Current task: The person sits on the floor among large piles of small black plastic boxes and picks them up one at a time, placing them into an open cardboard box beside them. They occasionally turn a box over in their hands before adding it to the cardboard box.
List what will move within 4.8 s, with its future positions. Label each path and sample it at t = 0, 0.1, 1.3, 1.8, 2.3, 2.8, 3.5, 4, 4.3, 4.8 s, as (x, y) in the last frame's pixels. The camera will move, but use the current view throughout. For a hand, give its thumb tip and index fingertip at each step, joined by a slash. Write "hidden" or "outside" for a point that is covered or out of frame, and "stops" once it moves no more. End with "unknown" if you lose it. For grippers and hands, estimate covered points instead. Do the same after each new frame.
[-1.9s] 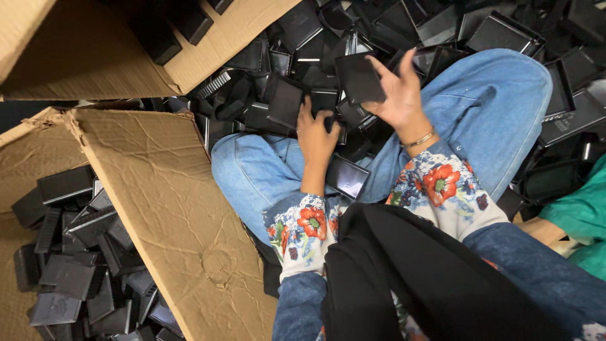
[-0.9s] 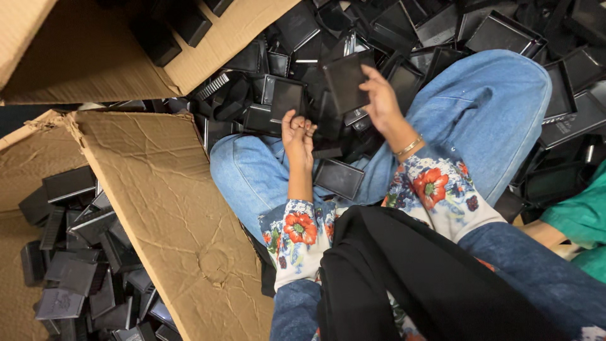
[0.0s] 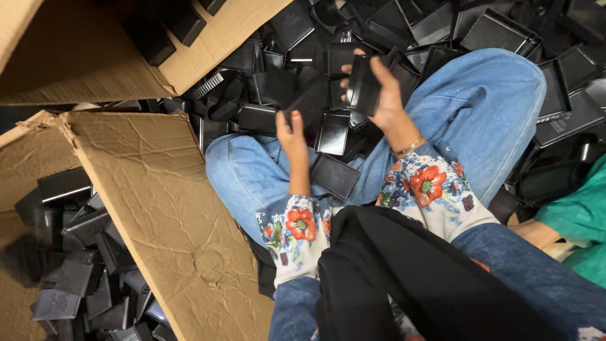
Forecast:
black plastic box: (363, 85) (355, 89) (332, 107) (329, 98) (318, 116) (310, 121) (284, 160) (311, 165) (299, 162) (312, 162)
ribbed black plastic box half: (308, 102) (306, 117) (321, 131) (320, 135) (313, 122) hidden hidden hidden hidden hidden
black plastic box: hidden hidden hidden hidden hidden hidden (338, 136) (299, 116) (289, 126) (308, 124)
left hand: (296, 108)/(295, 105) (285, 115)/(290, 104) (309, 120)/(316, 110) (303, 121)/(317, 113) (300, 130)/(303, 113) (313, 124)/(301, 114) (260, 136)/(265, 134) (299, 129)/(289, 101) (269, 125)/(289, 108) (286, 124)/(299, 117)
right hand: (384, 58)/(358, 52) (366, 63)/(348, 57) (326, 109)/(343, 62) (318, 118)/(337, 65) (318, 141)/(314, 93) (317, 122)/(315, 103) (355, 152)/(342, 147) (318, 128)/(315, 126) (349, 111)/(340, 87) (344, 87)/(350, 70)

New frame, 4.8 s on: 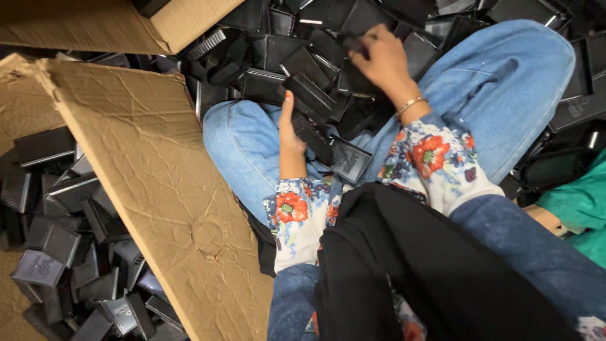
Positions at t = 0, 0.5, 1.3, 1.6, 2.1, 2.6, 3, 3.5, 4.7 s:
black plastic box: (312, 137) (317, 139) (321, 142) (321, 139) (319, 141) (316, 122) (372, 63) hidden hidden
black plastic box: (311, 97) (313, 94) (324, 106) (324, 113) (333, 105) (309, 100) (379, 50) hidden hidden
black plastic box lid: (357, 47) (320, 89) (353, 58) (326, 89) (334, 102) hidden hidden hidden hidden
left hand: (288, 95)/(301, 89) (298, 93)/(306, 84) (314, 105)/(315, 84) (310, 102)/(313, 82) (305, 100)/(315, 85) (285, 87)/(298, 72) (293, 81)/(306, 66) (299, 87)/(310, 73) (266, 97)/(290, 77)
right hand: (351, 58)/(359, 40) (321, 108)/(312, 68) (346, 76)/(353, 43) (324, 104)/(329, 70) (327, 106)/(320, 79) (318, 136)/(321, 82) (387, 48)/(376, 48) outside (348, 100)/(341, 56)

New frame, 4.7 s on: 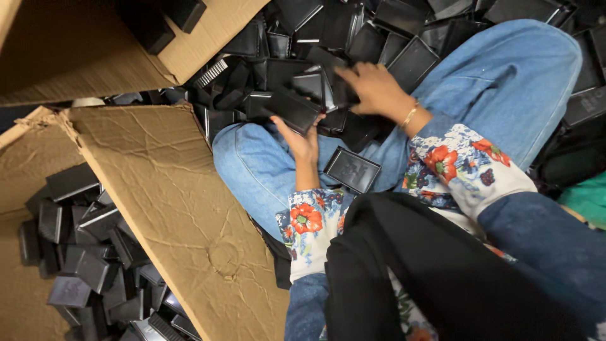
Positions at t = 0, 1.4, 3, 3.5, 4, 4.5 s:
ribbed black plastic box: (294, 111) (305, 103) hidden hidden hidden hidden
ribbed black plastic box: hidden hidden (321, 90) (315, 95) (303, 100) (298, 81)
left hand: (271, 114)/(292, 93) (296, 107)/(310, 96) (294, 101)/(302, 86) (315, 103)/(295, 93) (322, 104)/(281, 95) (302, 108)/(281, 95)
right hand: (352, 109)/(341, 67) (329, 121)/(315, 90) unknown

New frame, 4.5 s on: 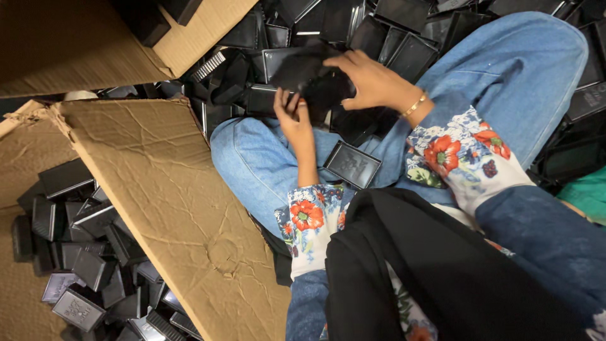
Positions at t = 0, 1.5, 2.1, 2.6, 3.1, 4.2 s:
ribbed black plastic box: (297, 74) (323, 77) (328, 95) (355, 110) (354, 111) (314, 144)
left hand: (301, 102)/(279, 89) (326, 88)/(308, 65) (325, 100)/(319, 79) (356, 118)/(355, 94) (353, 118)/(349, 90) (296, 96)/(290, 79)
right hand: (346, 106)/(330, 65) (359, 45)/outside (323, 86)/(326, 61) (337, 75)/(342, 89) (333, 61)/(332, 77) (322, 93)/(317, 90)

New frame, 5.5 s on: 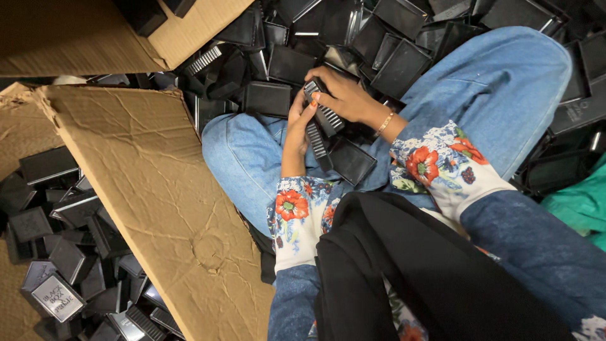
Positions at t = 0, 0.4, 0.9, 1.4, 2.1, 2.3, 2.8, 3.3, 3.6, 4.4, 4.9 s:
black plastic box lid: (352, 162) (352, 162) (352, 162) (352, 162) (352, 162) (352, 162) (363, 160) (347, 98) hidden hidden hidden
ribbed black plastic box: (318, 144) (317, 151) (322, 153) (314, 150) (347, 82) hidden hidden hidden hidden hidden hidden
ribbed black plastic box: (324, 106) (317, 100) (338, 113) (320, 96) (353, 70) hidden hidden hidden hidden hidden hidden
ribbed black plastic box: hidden hidden hidden hidden hidden hidden hidden hidden (323, 72) (330, 70) (354, 51)
left hand: (314, 102)/(312, 83) (312, 100)/(322, 94) (336, 108)/(338, 95) (313, 111)/(304, 78) (321, 81)/(320, 68) (300, 84)/(296, 73) (303, 85)/(302, 73) (348, 113)/(335, 88) (320, 99)/(313, 80) (328, 101)/(337, 91) (280, 111)/(279, 77)
right hand: (316, 98)/(311, 78) (313, 107)/(310, 77) (320, 72)/(321, 90) (314, 68)/(311, 81) (341, 49)/(340, 40) outside (348, 144)/(339, 133) (343, 97)/(345, 79) (334, 101)/(334, 67) (321, 95)/(324, 37) (334, 67)/(348, 20)

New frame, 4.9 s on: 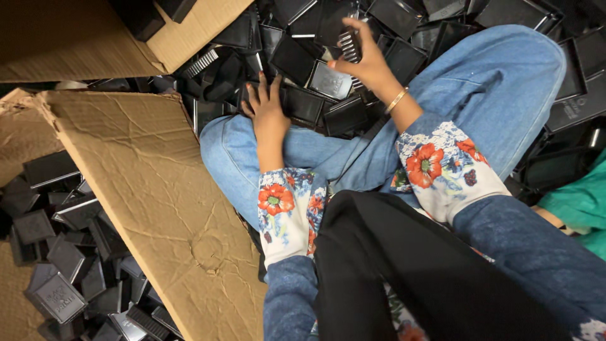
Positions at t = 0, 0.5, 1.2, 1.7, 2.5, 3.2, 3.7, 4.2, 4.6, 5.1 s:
ribbed black plastic box: (350, 52) (343, 49) (325, 73) (328, 87) (346, 108) (342, 113) (307, 134) (318, 135) (335, 147) (317, 141)
black plastic box half: hidden hidden hidden hidden hidden hidden hidden (308, 69) (349, 97) (367, 34)
left hand: (279, 113)/(277, 79) (283, 67)/(261, 55) (327, 112)/(315, 95) (316, 97)/(317, 81) (338, 99)/(348, 87) (351, 123)/(335, 92) (279, 120)/(288, 120) (292, 104)/(294, 92) (335, 100)/(338, 103) (298, 92)/(319, 80)
right hand: (331, 68)/(344, 21) (326, 71)/(341, 22) (309, 84)/(330, 41) (316, 72)/(323, 53) (326, 83)/(326, 83) (325, 68)/(324, 80) (317, 92)/(315, 66) (310, 77)/(316, 72) (345, 70)/(345, 61) (347, 66)/outside

